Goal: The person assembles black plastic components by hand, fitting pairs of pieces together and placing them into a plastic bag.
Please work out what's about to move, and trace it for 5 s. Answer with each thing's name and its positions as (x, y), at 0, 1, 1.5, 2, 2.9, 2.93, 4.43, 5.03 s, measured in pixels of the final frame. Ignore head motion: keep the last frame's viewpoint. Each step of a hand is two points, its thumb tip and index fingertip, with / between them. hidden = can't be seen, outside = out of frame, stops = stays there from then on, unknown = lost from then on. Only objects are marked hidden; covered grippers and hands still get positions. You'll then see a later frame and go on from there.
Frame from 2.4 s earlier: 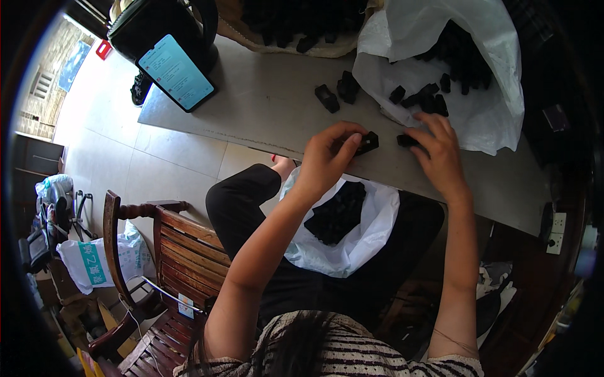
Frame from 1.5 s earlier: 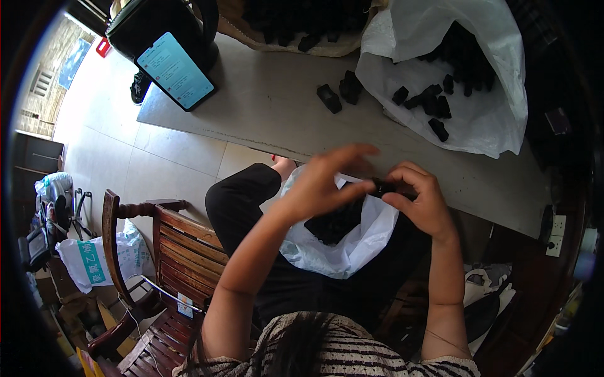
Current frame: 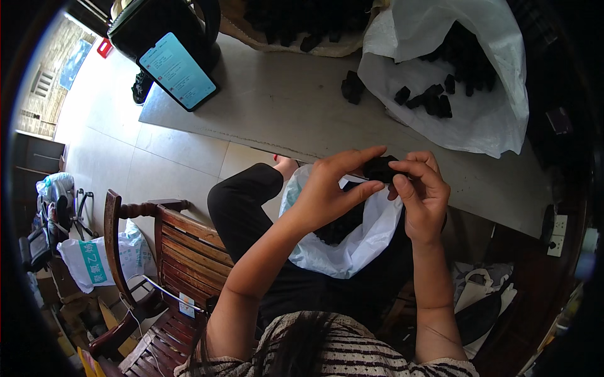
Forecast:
black plastic frame piece: (351, 91) (363, 124) (369, 142) (362, 158) (355, 222) (355, 222) hidden hidden
black plastic insert piece: (402, 95) (409, 105) (384, 139) (375, 152) (363, 220) (363, 220) hidden hidden
black plastic frame piece: (355, 80) (355, 80) (355, 80) (355, 80) (355, 80) (355, 80) (368, 184) hidden
black plastic insert piece: (416, 101) (416, 101) (416, 101) (416, 101) (416, 101) (416, 101) (382, 184) hidden
left hand: (379, 193)/(382, 150) (341, 113)/(343, 95) (354, 145)/(369, 130) (378, 173)/(378, 142) (346, 230)/(361, 204) (346, 208)/(359, 184) (370, 192)/(371, 158) (360, 32)/(344, 6)
right hand: (395, 177)/(391, 167) (403, 109)/(407, 96) (384, 154)/(387, 131) (380, 170)/(375, 149) (365, 226)/(368, 206) (370, 214)/(373, 194) (378, 198)/(380, 178) (418, 177)/(420, 166)

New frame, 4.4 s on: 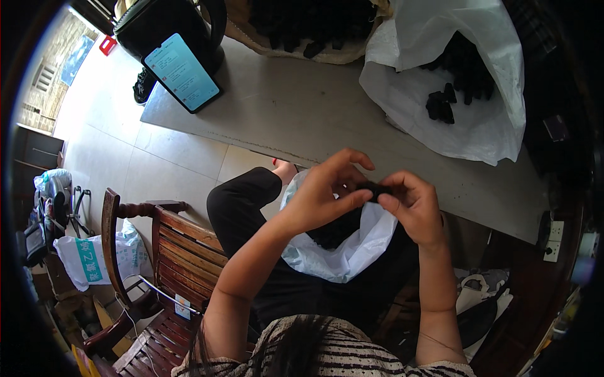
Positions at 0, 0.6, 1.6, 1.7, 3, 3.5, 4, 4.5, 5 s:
black plastic insert piece: hidden hidden (419, 134) (418, 140) (359, 149) (367, 149) (374, 208) hidden hidden
black plastic frame piece: hidden hidden hidden hidden (348, 166) (346, 162) (360, 206) hidden hidden
black plastic frame piece: hidden hidden hidden hidden hidden hidden (387, 150) (398, 147) (374, 168)
black plastic insert piece: hidden hidden (431, 122) (431, 122) (431, 122) (431, 122) (431, 122) (430, 122) (402, 171)
left hand: (369, 198)/(371, 166) (362, 40)/(347, 14) (351, 131)/(357, 82) (351, 137)/(354, 88) (361, 176)/(354, 162) (337, 174)/(340, 150) (358, 215)/(365, 191) (384, 157)/(383, 143) (366, 181)/(373, 160)
right hand: (377, 205)/(379, 184) (416, 185)/(418, 174) (416, 139)/(426, 129) (413, 143)/(426, 136) (364, 160)/(368, 146) (379, 157)/(380, 148) (370, 217)/(377, 199) (435, 121)/(438, 110) (410, 171)/(405, 159)

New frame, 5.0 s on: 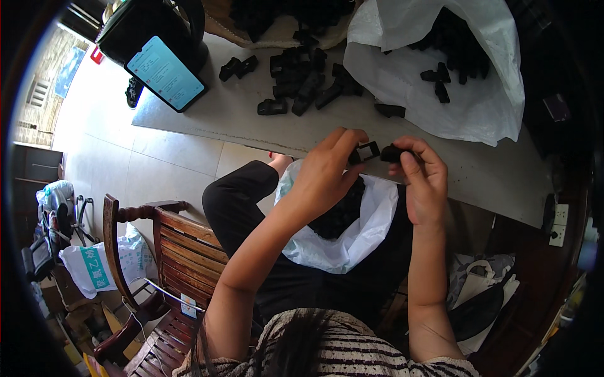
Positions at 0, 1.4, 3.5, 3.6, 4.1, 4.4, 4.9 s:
black plastic frame piece: (390, 110) (388, 131) hidden hidden hidden hidden hidden
black plastic insert piece: (442, 91) (416, 118) hidden hidden hidden hidden hidden
black plastic frame piece: (327, 96) (327, 96) (360, 148) (359, 148) (367, 169) hidden hidden
black plastic insert piece: (429, 75) (429, 75) (370, 136) (371, 136) (380, 165) hidden hidden
black plastic insert piece: (444, 73) (444, 73) (444, 73) (444, 73) (444, 73) (444, 73) (430, 89)
left hand: (358, 167)/(364, 145) (382, 137)/(382, 118) (352, 159)/(363, 123) (355, 162)/(365, 125) (361, 182)/(374, 151) (351, 110)/(353, 76) (341, 120)/(349, 87)
right hand: (403, 154)/(398, 142) (416, 128)/(420, 109) (378, 150)/(372, 139) (379, 151)/(373, 139) (376, 173)/(375, 148) (394, 141)/(397, 124) (430, 92)/(430, 76)

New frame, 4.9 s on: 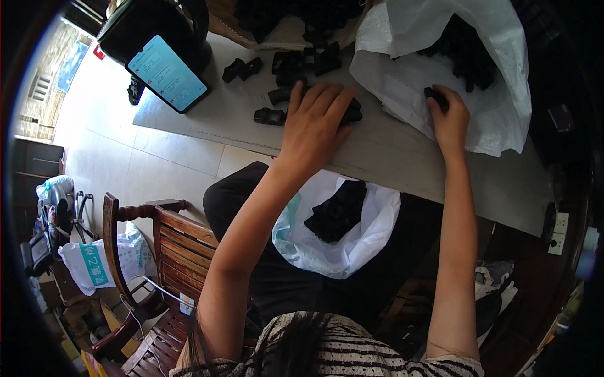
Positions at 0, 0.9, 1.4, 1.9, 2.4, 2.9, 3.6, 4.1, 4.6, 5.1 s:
black plastic insert piece: (436, 97) (366, 113) (382, 103) (389, 101) (409, 113) (406, 148) (395, 190) (404, 194) (405, 204) (391, 198)
black plastic frame piece: hidden (349, 132) (361, 130) (375, 137) (378, 137) (372, 159) (369, 206) (380, 211) (379, 218) (370, 224)
left hand: (346, 125)/(355, 93) (347, 143)/(346, 120) (357, 148)/(348, 125) (368, 139)/(360, 139) (366, 152)/(357, 144) (362, 178)/(359, 140) (354, 206)/(358, 191) (369, 220)/(359, 206) (367, 220)/(369, 208) (353, 219)/(361, 210)
right hand: (435, 99)/(436, 83) (363, 123)/(364, 104) (381, 112)/(384, 98) (385, 109)/(388, 97) (406, 121)/(411, 108) (409, 158)/(408, 139) (392, 195)/(398, 173) (405, 201)/(405, 186) (411, 210)/(413, 192) (397, 203)/(390, 189)

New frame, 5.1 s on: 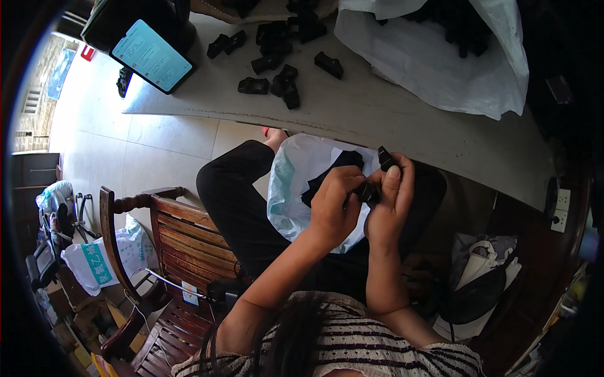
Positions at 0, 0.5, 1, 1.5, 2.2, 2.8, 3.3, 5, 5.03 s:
black plastic insert piece: (387, 159) (397, 165) (379, 161) (379, 165) (354, 196) hidden hidden hidden hidden
black plastic frame piece: (367, 192) (361, 201) (363, 203) (359, 203) (344, 196) hidden hidden hidden hidden
left hand: (348, 188)/(357, 177) (355, 205)/(357, 189) (344, 201)/(355, 179) (356, 225)/(368, 187) (346, 206)/(346, 179) (318, 117)/(297, 69) (343, 94)/(341, 68) (339, 149)/(348, 122) (339, 151)/(348, 123)
right hand: (394, 169)/(387, 156) (409, 176)/(398, 159) (389, 169)/(376, 159) (380, 173)/(382, 157) (349, 209)/(354, 186) (403, 100)/(415, 75) (436, 34)/(457, 22) (376, 152)/(379, 140) (375, 154)/(377, 142)

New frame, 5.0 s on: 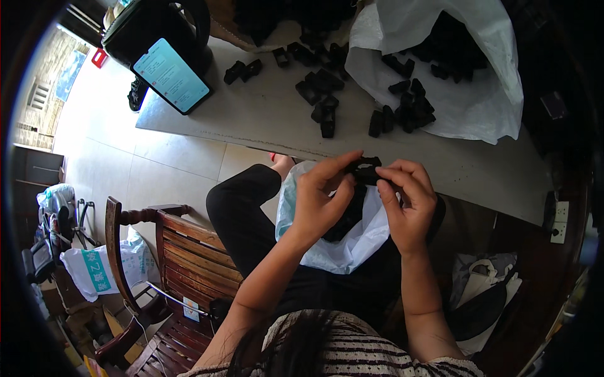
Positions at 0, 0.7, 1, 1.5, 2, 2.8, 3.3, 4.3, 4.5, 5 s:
black plastic frame piece: (327, 125) (327, 125) (329, 125) (356, 169) (357, 181) (365, 191) hidden hidden hidden hidden
black plastic insert piece: (376, 123) (376, 123) (375, 138) (370, 167) (373, 173) (375, 184) hidden hidden hidden hidden
black plastic frame piece: hidden hidden hidden (332, 101) (332, 101) (332, 101) (335, 96) (356, 149) (324, 129) (321, 128)
left hand: (347, 178)/(356, 152) (342, 184)/(342, 154) (332, 134)/(321, 108) (348, 178)/(358, 148) (360, 191)/(373, 158) (360, 204)/(366, 173) (338, 118)/(336, 99) (348, 146)/(354, 140) (316, 126)/(324, 120) (311, 128)/(318, 129)
right hand: (380, 181)/(382, 170) (364, 185)/(371, 162) (367, 141)/(374, 128) (375, 172)/(370, 159) (380, 180)/(380, 161) (378, 193)/(381, 176) (375, 126)/(383, 111) (385, 166)/(384, 161) (387, 201)/(384, 198) (329, 209)/(333, 209)

